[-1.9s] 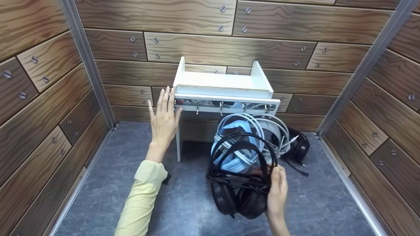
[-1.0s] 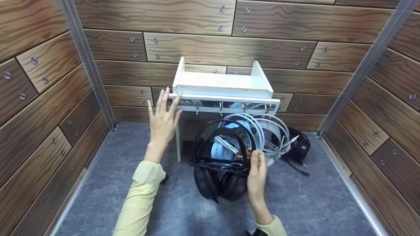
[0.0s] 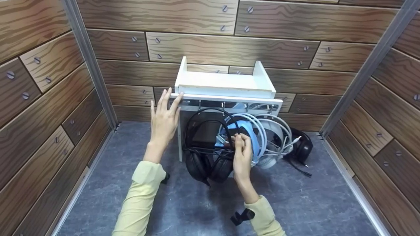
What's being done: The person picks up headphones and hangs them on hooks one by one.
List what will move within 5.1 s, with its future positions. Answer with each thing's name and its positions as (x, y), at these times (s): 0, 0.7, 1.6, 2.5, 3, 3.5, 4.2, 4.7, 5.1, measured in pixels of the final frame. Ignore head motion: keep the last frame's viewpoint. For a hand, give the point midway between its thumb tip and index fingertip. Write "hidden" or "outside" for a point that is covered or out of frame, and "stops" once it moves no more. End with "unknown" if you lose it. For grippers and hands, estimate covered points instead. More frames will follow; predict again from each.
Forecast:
black headphones: (209, 148) (201, 147) (196, 142) stops
right hand: (243, 139) (229, 144) (218, 150) (243, 149) (287, 149) (313, 151) (306, 149) (302, 149) (300, 153)

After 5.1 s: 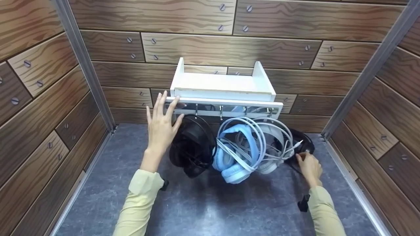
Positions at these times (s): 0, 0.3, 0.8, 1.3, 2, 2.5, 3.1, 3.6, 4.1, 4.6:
black headphones with microphone: (299, 146) (299, 146) (300, 145) (300, 147) (298, 152) (297, 157) (296, 162) (294, 167) (293, 169) (292, 170)
right hand: (302, 156) (298, 158) (299, 160) (298, 162) (297, 168) (296, 173) (295, 178) (294, 183) (306, 171) (307, 166)

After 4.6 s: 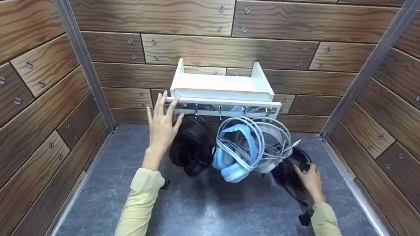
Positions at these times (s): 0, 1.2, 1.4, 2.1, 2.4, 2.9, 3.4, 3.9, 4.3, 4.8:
black headphones with microphone: (291, 168) (290, 175) (289, 178) (288, 180) (289, 179) (289, 179) (292, 180) (297, 181) (304, 180) (312, 181)
right hand: (305, 165) (305, 176) (304, 179) (316, 169) (313, 170) (310, 172) (317, 176) (326, 178) (330, 178) (341, 180)

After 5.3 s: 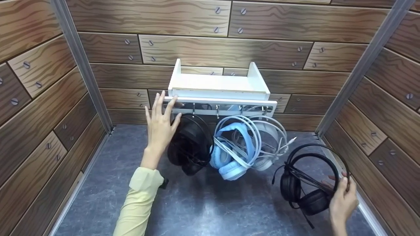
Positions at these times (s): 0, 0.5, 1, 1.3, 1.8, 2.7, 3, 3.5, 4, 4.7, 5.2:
black headphones with microphone: (313, 181) (314, 186) (305, 192) (292, 193) (273, 190) (229, 182) (213, 179) (194, 173) (180, 164) (174, 152) (172, 151)
right hand: (345, 176) (347, 178) (338, 180) (327, 179) (306, 175) (260, 162) (244, 159) (223, 151) (208, 144) (198, 138) (197, 139)

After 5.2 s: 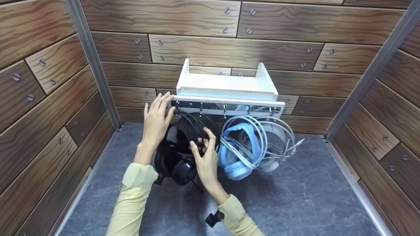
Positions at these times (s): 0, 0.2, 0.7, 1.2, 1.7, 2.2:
right hand: (204, 139) (204, 141) (199, 145) (196, 145) stops

